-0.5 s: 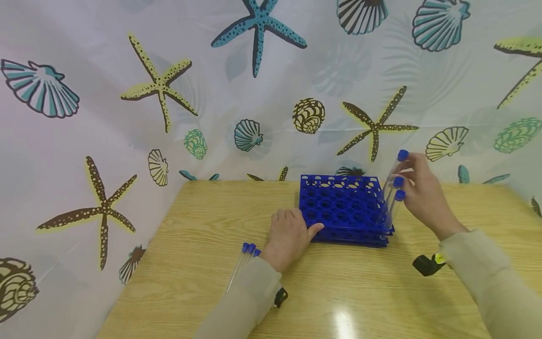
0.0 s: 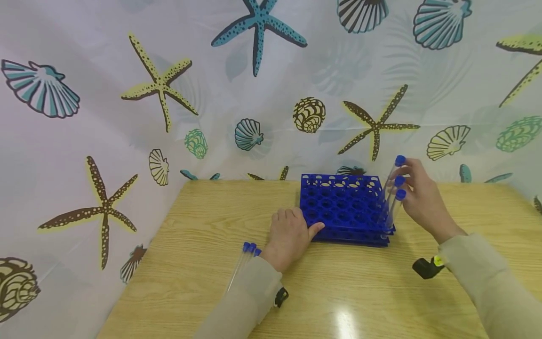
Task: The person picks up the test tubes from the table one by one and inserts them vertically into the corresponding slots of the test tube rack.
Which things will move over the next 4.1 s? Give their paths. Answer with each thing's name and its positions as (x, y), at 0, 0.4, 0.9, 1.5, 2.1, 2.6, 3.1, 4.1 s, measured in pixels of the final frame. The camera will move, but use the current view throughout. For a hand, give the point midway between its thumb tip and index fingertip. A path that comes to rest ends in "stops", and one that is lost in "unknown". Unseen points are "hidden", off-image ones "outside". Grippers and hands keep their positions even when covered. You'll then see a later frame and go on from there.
right hand: (392, 172) (391, 180) (385, 185) (391, 189) (390, 213) (379, 225) (379, 221) (380, 227)

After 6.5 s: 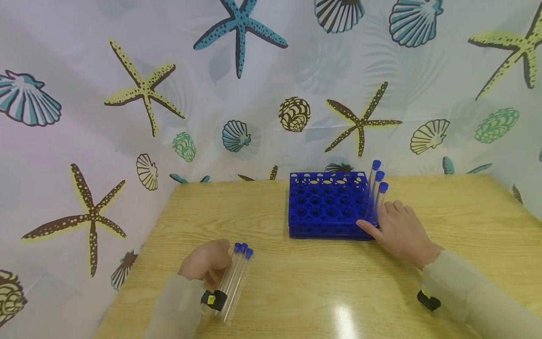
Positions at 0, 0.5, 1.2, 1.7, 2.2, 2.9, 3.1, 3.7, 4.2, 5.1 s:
clear test tube with blue cap: (227, 276) (223, 278) (225, 265) (236, 247) (259, 234) (303, 215) (315, 208) (332, 204) (344, 189) (359, 200)
left hand: (231, 257) (233, 254) (235, 244) (244, 226) (264, 212) (303, 194) (314, 191) (330, 187) (341, 177) (357, 188)

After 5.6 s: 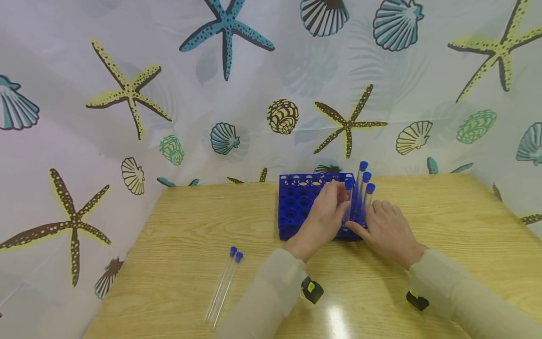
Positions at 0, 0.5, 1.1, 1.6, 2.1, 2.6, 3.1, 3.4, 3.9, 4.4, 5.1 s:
left hand: (346, 195) (346, 198) (340, 196) (323, 199) (297, 206) (267, 215) (243, 227) (237, 240) (229, 259) (230, 263) (230, 257)

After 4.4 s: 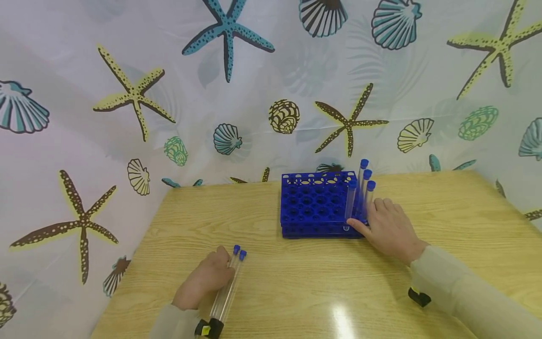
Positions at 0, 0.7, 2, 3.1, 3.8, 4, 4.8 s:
clear test tube with blue cap: (224, 282) (226, 278) (265, 235) (314, 198) (333, 176) (337, 173) (345, 184)
left hand: (234, 260) (233, 255) (270, 217) (312, 189) (330, 170) (334, 169) (343, 177)

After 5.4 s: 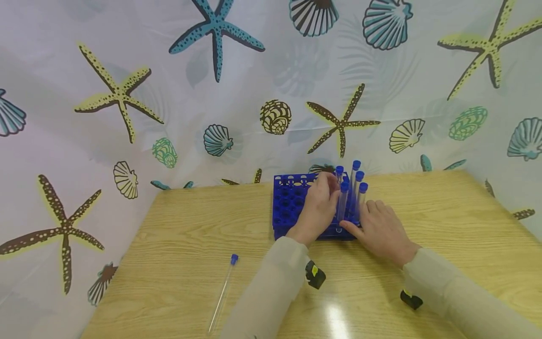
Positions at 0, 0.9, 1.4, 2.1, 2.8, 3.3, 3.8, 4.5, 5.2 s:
clear test tube with blue cap: (222, 293) (222, 293) (222, 293) (222, 293) (222, 293) (222, 293) (222, 293) (223, 295) (232, 281)
left hand: (336, 184) (335, 188) (322, 190) (292, 204) (256, 225) (242, 244) (232, 259) (234, 270) (240, 254)

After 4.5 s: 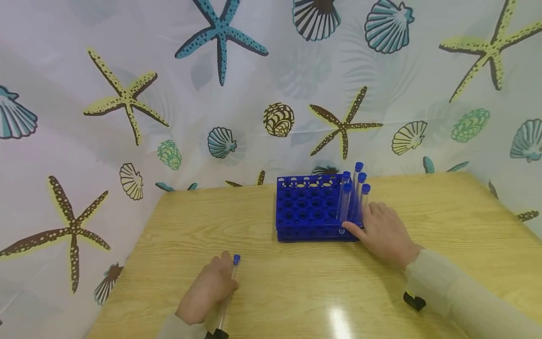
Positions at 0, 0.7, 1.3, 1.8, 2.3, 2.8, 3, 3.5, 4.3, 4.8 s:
clear test tube with blue cap: (227, 295) (236, 281) (249, 259) (261, 241) (275, 225) (296, 203) (303, 195) (319, 181) (336, 176) (339, 180)
left hand: (237, 271) (243, 254) (254, 235) (265, 220) (278, 204) (298, 185) (305, 179) (319, 171) (336, 169) (339, 173)

